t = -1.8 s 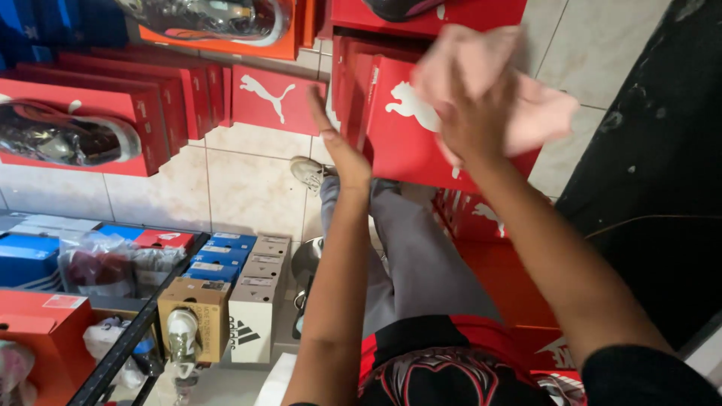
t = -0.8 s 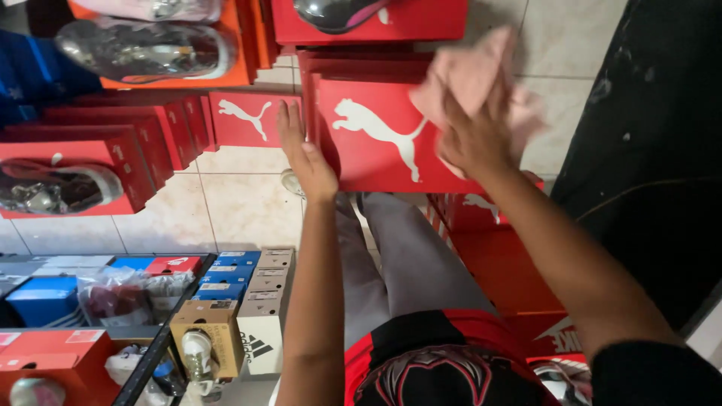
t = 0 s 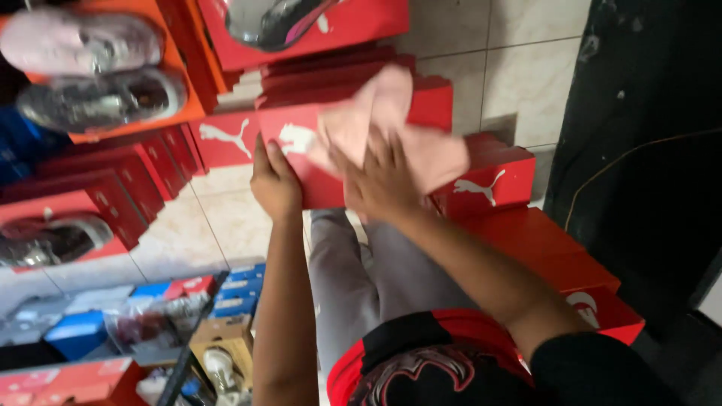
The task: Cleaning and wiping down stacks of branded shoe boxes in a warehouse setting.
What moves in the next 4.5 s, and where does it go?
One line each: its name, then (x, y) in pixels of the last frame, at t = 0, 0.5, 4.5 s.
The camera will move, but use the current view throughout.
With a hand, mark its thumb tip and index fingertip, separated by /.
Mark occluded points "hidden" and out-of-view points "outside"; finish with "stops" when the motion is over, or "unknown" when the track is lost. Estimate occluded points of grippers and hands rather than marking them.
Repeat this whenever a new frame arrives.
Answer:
pink cloth: (389, 135) (442, 107) (340, 166)
large red Puma shoe box: (352, 147) (359, 141) (410, 115)
left hand: (271, 141)/(259, 130) (296, 134)/(265, 125) (328, 120)/(299, 89)
right hand: (352, 172)/(336, 143) (451, 87)/(445, 78) (355, 168)/(358, 166)

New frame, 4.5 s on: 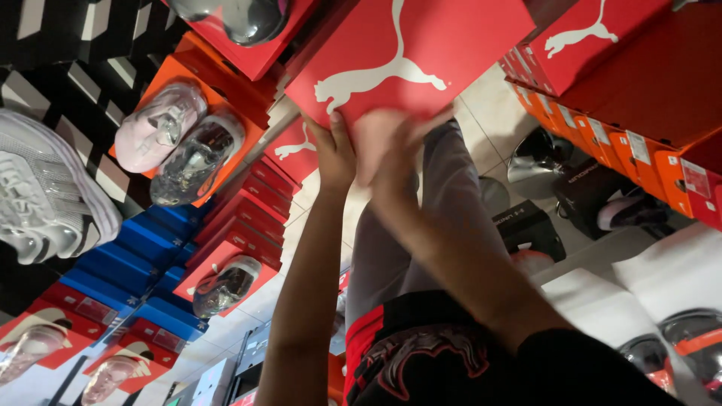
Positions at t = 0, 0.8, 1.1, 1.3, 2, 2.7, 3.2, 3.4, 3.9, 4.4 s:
pink cloth: (384, 141) (325, 212) (286, 172) (269, 149) (312, 176) (279, 251) outside (234, 38) outside outside
large red Puma shoe box: (406, 56) (319, 104) (326, 104) (332, 107) (332, 102) (344, 93) (281, 61) (289, 57) (287, 60) (317, 63)
left hand: (333, 112)/(300, 98) (337, 206)/(310, 185) (288, 180)/(284, 155) (273, 155)/(283, 137) (334, 180)/(305, 161) (245, 240)/(258, 216) outside (279, 24)/(230, 10) outside outside
right hand: (398, 135)/(402, 130) (335, 217)/(318, 199) (336, 116)/(337, 46) (341, 116)/(338, 52) (349, 110)/(338, 49) outside outside outside outside outside

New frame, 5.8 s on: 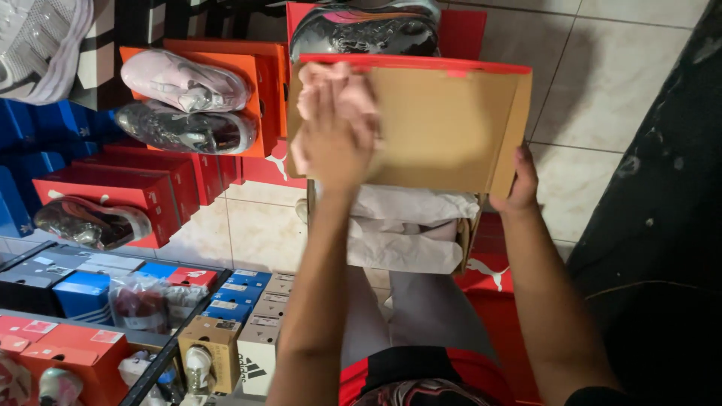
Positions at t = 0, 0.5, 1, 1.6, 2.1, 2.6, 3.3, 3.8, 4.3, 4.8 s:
pink cloth: (335, 111) (426, 122) (475, 123) (492, 124) (283, 305) (328, 235) (482, 310) (463, 289) (454, 290) (454, 287)
large red Puma shoe box: (404, 167) (405, 166) (404, 163) (411, 160) (441, 229) (406, 204) (560, 291) (534, 276) (528, 272) (525, 272)
left hand: (355, 115)/(336, 89) (457, 140)/(447, 110) (509, 155)/(517, 119) (506, 157)/(520, 124) (282, 274)/(288, 291) (326, 246)/(331, 211) (495, 293)/(485, 280) (460, 291)/(472, 275) (452, 296)/(454, 279) (464, 291)/(462, 278)
right hand: (517, 150)/(504, 126) (520, 158)/(513, 129) (513, 160)/(503, 129) (521, 170)/(521, 123) (557, 254)/(546, 227) (460, 202)/(512, 197) (592, 301)/(599, 283) (573, 287)/(587, 272) (566, 283)/(578, 271) (558, 281)/(571, 270)

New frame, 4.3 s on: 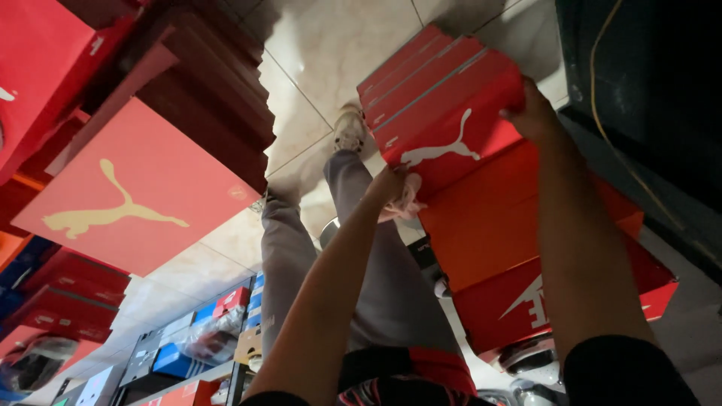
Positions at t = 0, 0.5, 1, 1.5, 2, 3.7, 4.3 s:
pink cloth: (404, 198) (396, 199) (354, 240) (237, 277) (259, 198) (280, 198) (238, 269)
large red Puma shoe box: (453, 130) (450, 132) (475, 110) stops
small red Puma shoe box: outside outside outside outside outside (135, 309) outside
left hand: (403, 208)/(400, 186) (406, 198)/(405, 180) (347, 210)/(348, 216) (226, 278)/(244, 257) (218, 226)/(220, 220) (244, 241)/(244, 240) (139, 349)/(136, 332)
right hand: (501, 113)/(517, 78) (498, 113)/(513, 80) (502, 132)/(527, 117) (238, 307)/(225, 274) (258, 200)/(254, 185) (246, 195)/(238, 173) (214, 269)/(212, 240)

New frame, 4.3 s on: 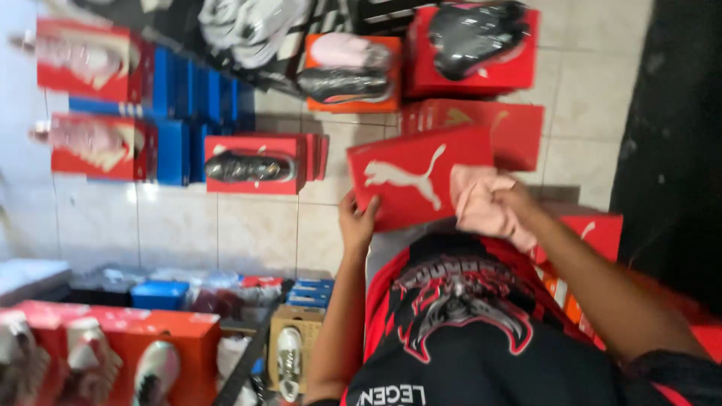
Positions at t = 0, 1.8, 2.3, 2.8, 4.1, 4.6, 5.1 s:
pink cloth: (485, 205) (577, 81) (578, 44) (534, 37) (563, 34) (522, 25) (471, 52)
small red Puma shoe box: (421, 177) (538, 49) (531, 42) (527, 55) (525, 61) (525, 67) (526, 69)
left hand: (375, 196)/(354, 189) (463, 60)/(462, 68) (480, 61)/(456, 59) (469, 68)/(445, 63) (467, 73)/(443, 68) (468, 72)/(445, 67) (461, 78)/(439, 70)
right hand: (486, 191)/(489, 178) (546, 80)/(567, 62) (545, 35)/(542, 35) (523, 35)/(503, 46) (567, 48)/(546, 48) (523, 17)/(509, 20) (470, 55)/(479, 60)

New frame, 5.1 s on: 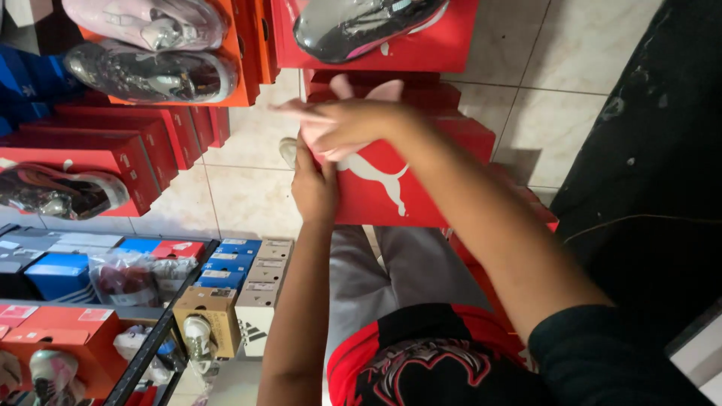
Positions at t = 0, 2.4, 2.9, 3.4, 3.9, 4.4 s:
pink cloth: (336, 122) (418, 130) (445, 106) (461, 108) (514, 130) (485, 173)
small red Puma shoe box: (400, 175) (439, 150) (406, 148) stops
left hand: (329, 149)/(301, 130) (348, 133)/(336, 103) (335, 123)/(315, 100) (345, 123)/(320, 102) (363, 135)/(317, 106) (367, 132)/(318, 106)
right hand: (332, 129)/(349, 131) (365, 161)/(382, 119) (391, 144)/(395, 108) (404, 139)/(414, 100) (491, 128)/(536, 100) (481, 176)/(473, 171)

